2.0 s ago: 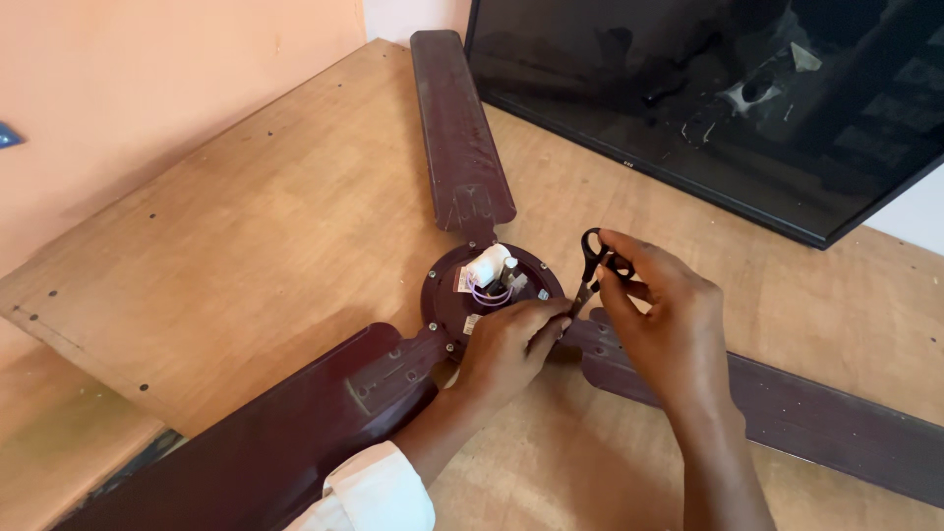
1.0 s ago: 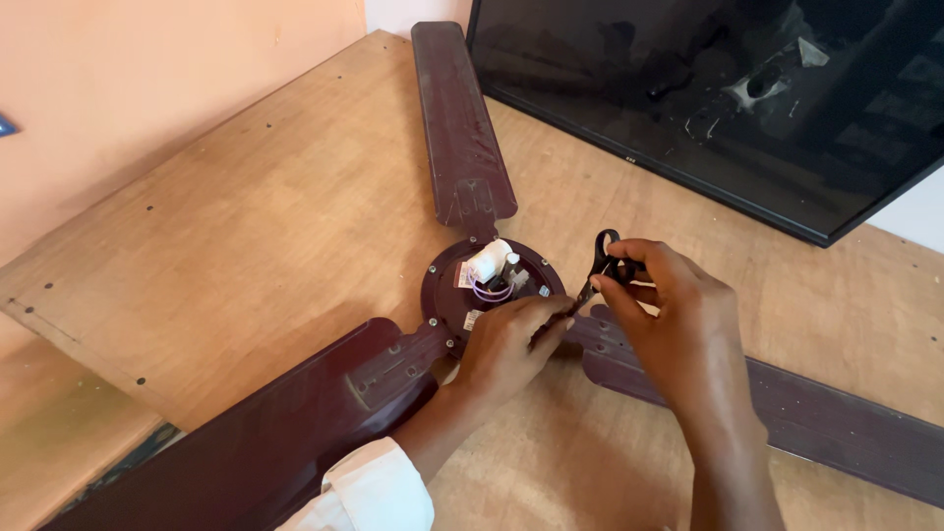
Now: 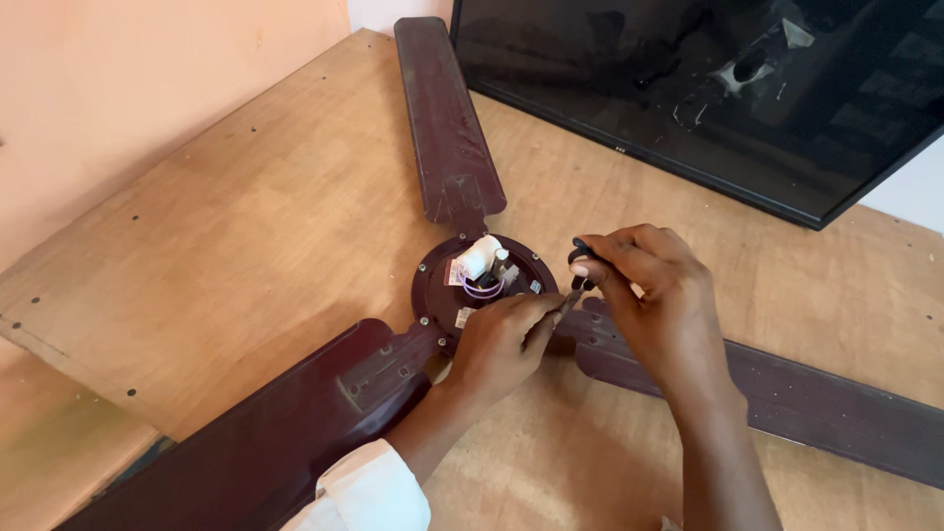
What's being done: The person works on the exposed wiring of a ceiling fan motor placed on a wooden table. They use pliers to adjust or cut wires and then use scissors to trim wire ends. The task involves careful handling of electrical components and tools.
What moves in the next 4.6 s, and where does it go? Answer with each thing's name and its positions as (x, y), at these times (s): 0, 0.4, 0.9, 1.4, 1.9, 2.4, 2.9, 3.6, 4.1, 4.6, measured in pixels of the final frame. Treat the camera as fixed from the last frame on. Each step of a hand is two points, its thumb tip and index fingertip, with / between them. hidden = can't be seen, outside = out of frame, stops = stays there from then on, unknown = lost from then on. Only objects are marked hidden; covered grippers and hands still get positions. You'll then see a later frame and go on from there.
black-handled scissors: (583, 276) (592, 274) (590, 284) (597, 282) (590, 284) (584, 283) (596, 294) (599, 286) stops
right hand: (577, 265)/(585, 237) (579, 264)/(592, 221) (585, 271)/(620, 246) (579, 267)/(586, 251) (570, 308)/(574, 253) (573, 258)/(591, 216) (593, 312)/(575, 239) (602, 279)/(599, 235) (581, 297)/(604, 262) (588, 270)/(593, 241)

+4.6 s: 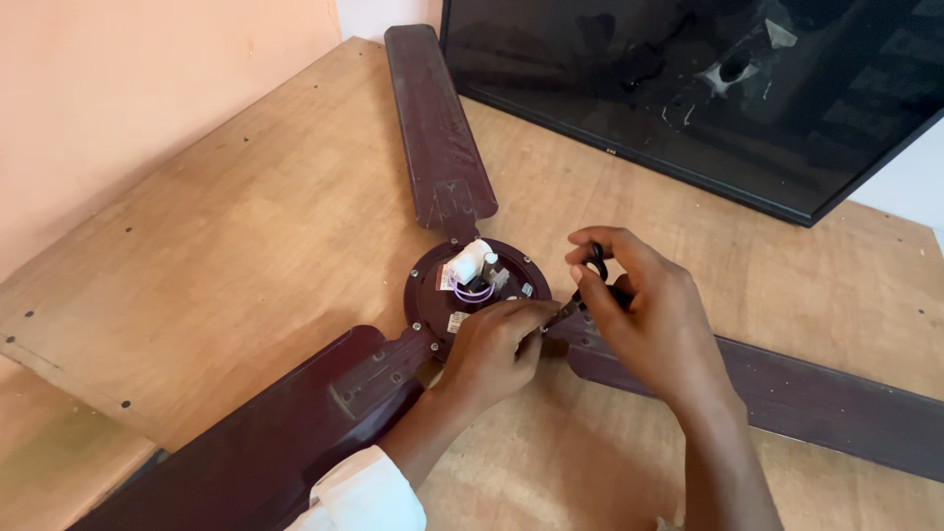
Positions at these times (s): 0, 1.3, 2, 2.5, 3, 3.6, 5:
black-handled scissors: (588, 286) (575, 282) (571, 277) (570, 272) (571, 272) (568, 270) (583, 274)
left hand: (534, 333)/(555, 310) (556, 321)/(552, 309) (543, 321)/(553, 305) (537, 320)/(557, 300) (536, 319)/(554, 303) stops
right hand: (577, 270)/(582, 241) (584, 259)/(587, 247) (570, 259)/(590, 250) (567, 258)/(594, 250) (564, 259)/(581, 210) (580, 271)/(553, 243) (618, 266)/(582, 245)

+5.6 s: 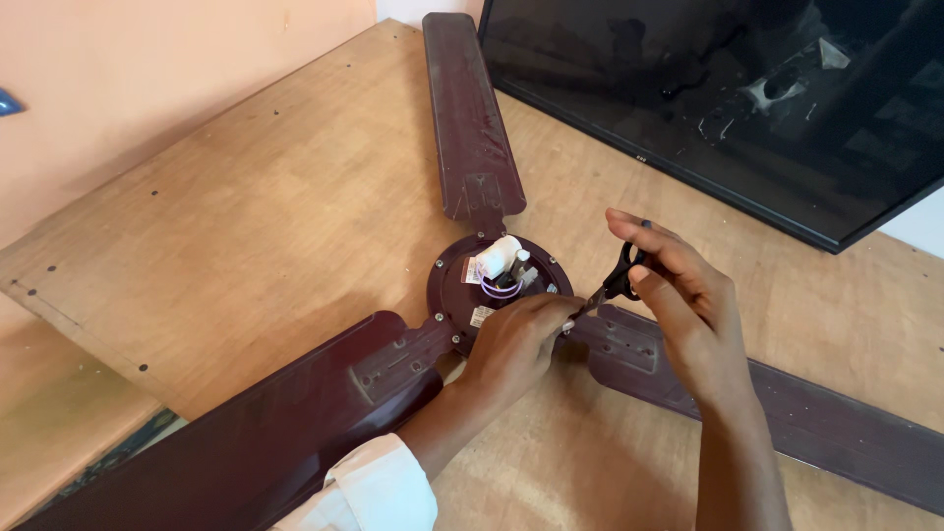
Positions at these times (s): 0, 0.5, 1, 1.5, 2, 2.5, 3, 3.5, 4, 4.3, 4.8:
black-handled scissors: (615, 277) (609, 274) (611, 272) (608, 273) (605, 270) (606, 272) (601, 277) (606, 282) (596, 275) (603, 278) (609, 273)
right hand: (642, 271)/(618, 228) (635, 272)/(618, 236) (621, 268)/(621, 232) (620, 267)/(619, 229) (618, 269)/(618, 229) (617, 273)/(619, 227) (627, 273)/(612, 218) (636, 277)/(612, 253) (607, 274)/(613, 254) (643, 265)/(620, 230) (617, 284)/(607, 247)

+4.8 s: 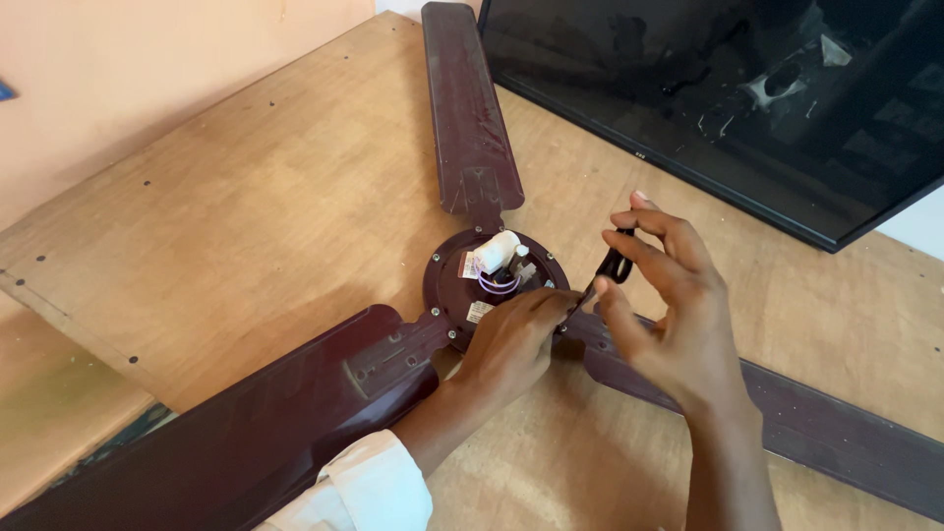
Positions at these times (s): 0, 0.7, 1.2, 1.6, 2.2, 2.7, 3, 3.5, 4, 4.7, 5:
left hand: (542, 323)/(577, 296) (546, 327)/(579, 299) (551, 320)/(576, 294) (552, 323)/(576, 300) (575, 319)/(574, 303) (575, 320)/(571, 302) (573, 318)/(572, 301) (574, 322)/(572, 305) (574, 320)/(571, 304) (560, 320)/(575, 302) (559, 322)/(577, 302)
right hand: (618, 281)/(608, 244) (648, 266)/(614, 226) (609, 258)/(620, 243) (661, 268)/(624, 230) (618, 275)/(611, 250) (628, 266)/(620, 246) (619, 278)/(625, 252) (634, 267)/(637, 233) (638, 269)/(633, 233) (645, 266)/(632, 244) (641, 268)/(628, 251)

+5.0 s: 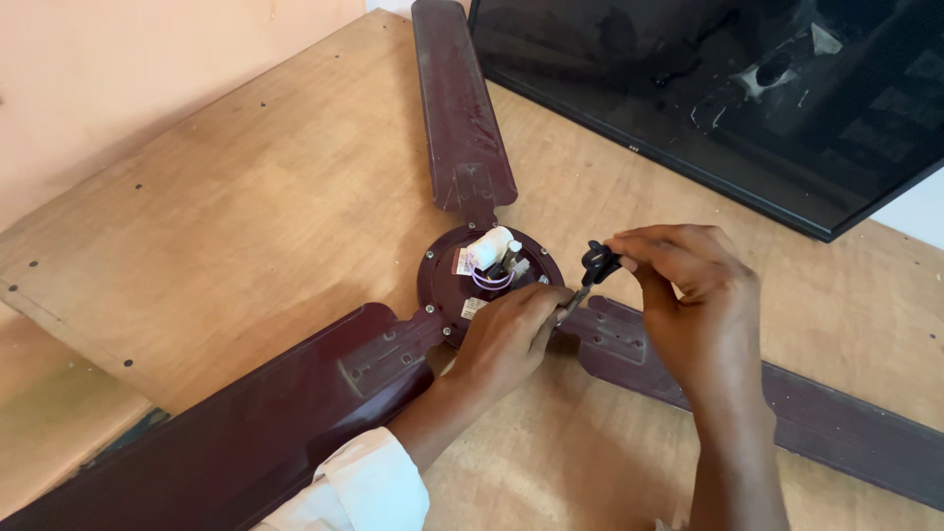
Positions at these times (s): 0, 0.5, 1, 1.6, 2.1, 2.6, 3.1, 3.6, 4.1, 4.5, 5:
right hand: (629, 257)/(616, 240) (636, 283)/(605, 248) (640, 256)/(608, 230) (606, 256)/(611, 236) (629, 253)/(613, 212) (654, 264)/(605, 212) (604, 246)/(617, 238) (676, 269)/(628, 218) (669, 273)/(619, 238) (593, 261)/(600, 241) (640, 257)/(620, 215)

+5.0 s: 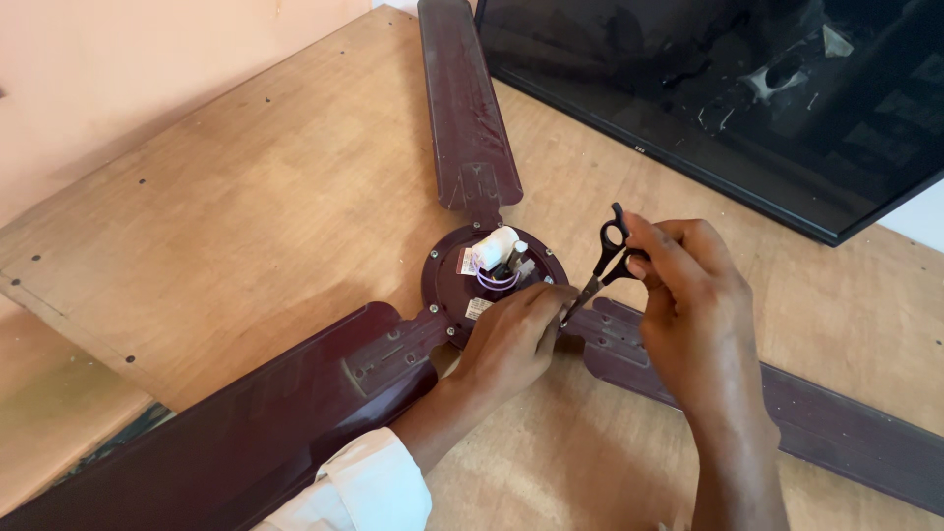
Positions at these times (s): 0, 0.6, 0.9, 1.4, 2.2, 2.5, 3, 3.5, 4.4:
right hand: (649, 261)/(630, 219) (658, 257)/(634, 236) (621, 274)/(620, 244) (656, 263)/(621, 229) (642, 294)/(604, 268) (630, 260)/(611, 219) (668, 283)/(625, 216) (635, 276)/(622, 249) (667, 294)/(605, 265)

